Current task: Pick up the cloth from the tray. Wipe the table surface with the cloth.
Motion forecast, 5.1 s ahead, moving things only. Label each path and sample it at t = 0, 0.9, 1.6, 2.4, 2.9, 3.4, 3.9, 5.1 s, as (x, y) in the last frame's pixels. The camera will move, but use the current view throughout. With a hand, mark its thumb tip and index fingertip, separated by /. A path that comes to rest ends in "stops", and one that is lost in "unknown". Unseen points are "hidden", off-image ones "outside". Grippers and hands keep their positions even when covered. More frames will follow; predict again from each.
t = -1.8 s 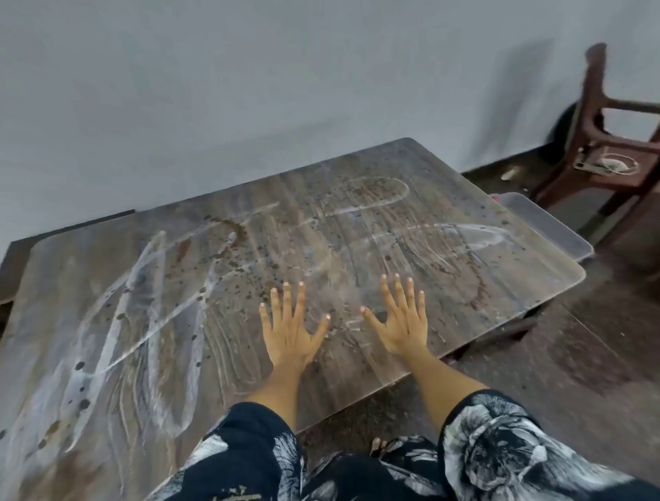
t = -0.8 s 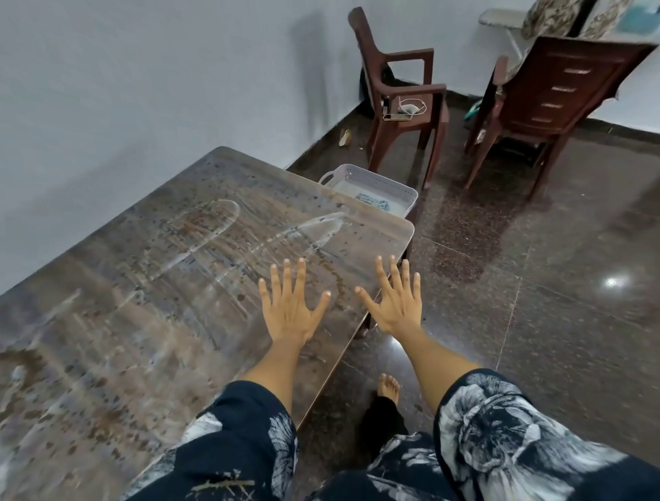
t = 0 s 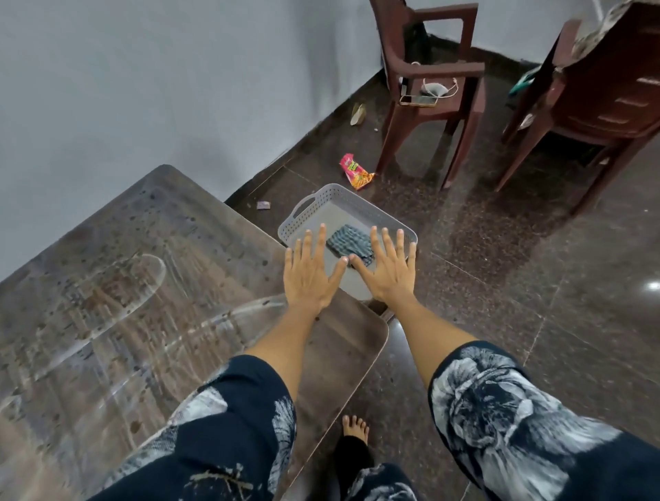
blue checked cloth: (351, 244) (350, 244) (349, 236) (292, 245) (106, 400) outside outside outside
left hand: (344, 255)/(319, 222) (339, 238)/(330, 250) (344, 233)/(342, 239) (277, 229)/(283, 231) (75, 389)/(87, 379) outside outside outside
right hand: (353, 255)/(376, 225) (360, 239)/(365, 240) (363, 229)/(366, 233) (296, 223)/(291, 234) (103, 388)/(105, 359) outside outside outside

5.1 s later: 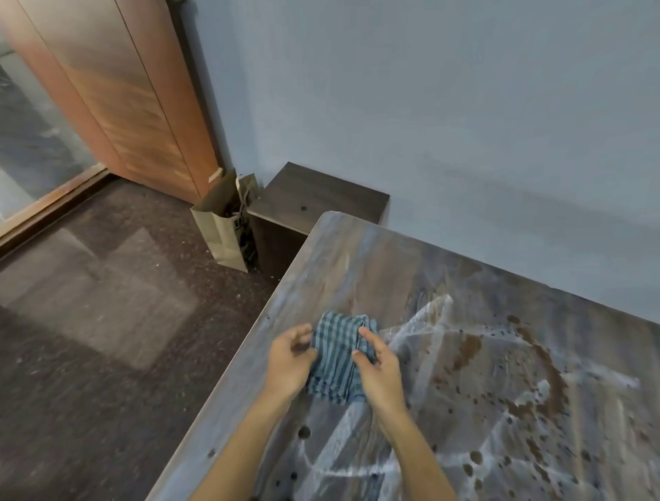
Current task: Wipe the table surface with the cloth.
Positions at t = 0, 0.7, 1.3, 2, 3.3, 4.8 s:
blue checked cloth: (340, 356) (350, 261) (355, 241) (351, 232) (343, 232) (339, 232)
left hand: (311, 349)/(312, 327) (308, 249)/(306, 237) (298, 240)/(292, 231) (296, 240)/(288, 232) (296, 241)/(285, 231) (294, 244)/(279, 231)
right hand: (353, 349)/(354, 325) (328, 244)/(361, 235) (341, 229)/(353, 214) (335, 220)/(345, 206) (326, 222)/(332, 207) (323, 222)/(325, 207)

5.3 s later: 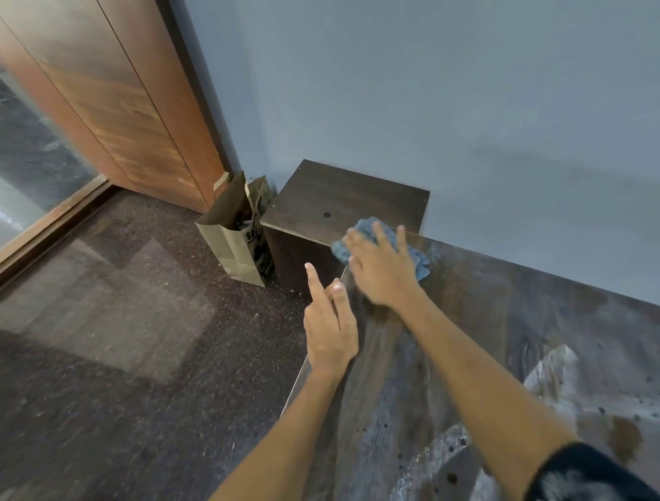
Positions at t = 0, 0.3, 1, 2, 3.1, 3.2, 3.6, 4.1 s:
blue checked cloth: (379, 253) (390, 260) (420, 259) (397, 287) (371, 301) (360, 315) (398, 288) (399, 319)
left hand: (333, 283)/(306, 262) (332, 282)/(306, 262) (329, 279)/(304, 261) (298, 318)/(282, 299) (319, 316)/(340, 337) (315, 317)/(335, 332) (322, 318)/(322, 312) (315, 326)/(302, 301)
right hand: (351, 254)/(347, 230) (369, 255)/(369, 230) (394, 249)/(400, 225) (370, 280)/(371, 252) (342, 300)/(341, 271) (330, 321)/(327, 289) (374, 281)/(378, 253) (376, 314)/(376, 282)

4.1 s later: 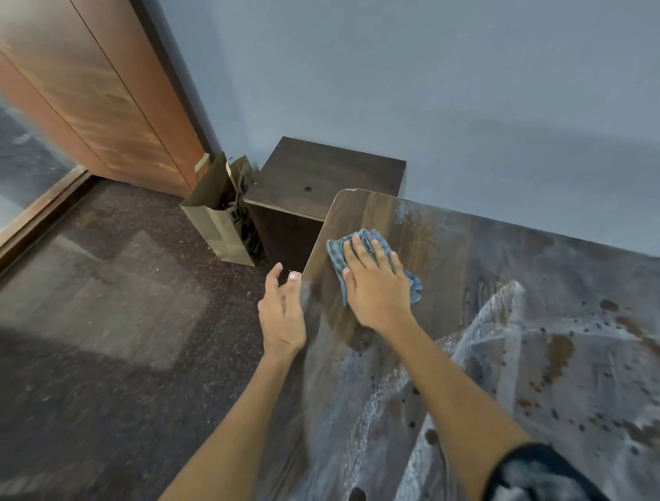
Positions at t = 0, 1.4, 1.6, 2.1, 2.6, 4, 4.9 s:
blue checked cloth: (371, 269) (366, 284) (333, 328) (334, 316) (344, 297) (340, 316) (339, 328)
left hand: (292, 272)/(283, 258) (283, 308)/(260, 287) (277, 309)/(255, 287) (276, 312)/(253, 289) (277, 311)/(252, 291) (243, 318)/(251, 305) (240, 341)/(248, 324)
right hand: (350, 266)/(350, 239) (337, 282)/(339, 252) (302, 354)/(288, 322) (312, 324)/(300, 293) (322, 303)/(314, 272) (316, 330)/(309, 295) (315, 341)/(306, 307)

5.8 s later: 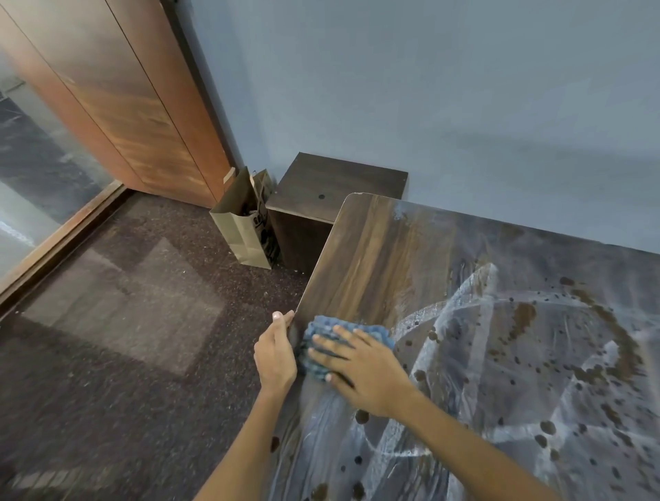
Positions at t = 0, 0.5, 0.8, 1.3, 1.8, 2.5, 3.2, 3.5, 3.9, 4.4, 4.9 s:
blue checked cloth: (343, 347) (331, 358) (363, 310) (351, 348) (331, 366) (365, 353) (319, 382) (322, 438) (283, 436) (276, 439) (274, 443)
left hand: (274, 313)/(295, 311) (269, 324)/(290, 322) (264, 340)/(285, 333) (258, 350)/(281, 344) (253, 362)/(282, 360) (247, 403)/(261, 391) (227, 425)/(248, 412) (232, 421)/(256, 404) (222, 395)/(264, 398) (211, 412)/(260, 415) (200, 432)/(251, 428)
right hand: (327, 371)/(312, 350) (313, 384)/(297, 360) (339, 319)/(336, 292) (330, 361)/(322, 335) (311, 381)/(300, 354) (343, 352)/(339, 325) (291, 385)/(290, 351) (303, 447)/(297, 412) (247, 463)/(248, 438) (251, 449)/(249, 405) (250, 452)/(249, 407)

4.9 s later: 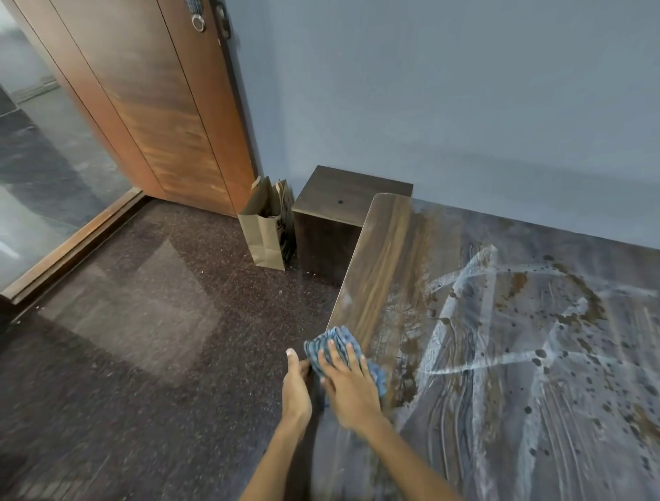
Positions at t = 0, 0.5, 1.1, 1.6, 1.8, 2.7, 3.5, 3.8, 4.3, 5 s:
blue checked cloth: (343, 363) (367, 358) (343, 374) (345, 370) (329, 423) (353, 377) (339, 456) (326, 427) (359, 428) (380, 490)
left hand: (291, 351)/(323, 355) (286, 361)/(313, 366) (282, 370)/(316, 381) (265, 378)/(306, 389) (256, 379)/(305, 393) (257, 384)/(306, 399) (249, 394)/(302, 406) (240, 417)/(289, 421) (243, 469)/(277, 455) (323, 490)/(326, 472)
right hand: (326, 369)/(322, 339) (342, 357)/(346, 330) (323, 383)/(318, 353) (327, 375)/(323, 345) (313, 439)/(301, 405) (333, 378)/(330, 351) (339, 466)/(320, 449) (311, 441)/(299, 413) (344, 436)/(332, 412) outside/(342, 476)

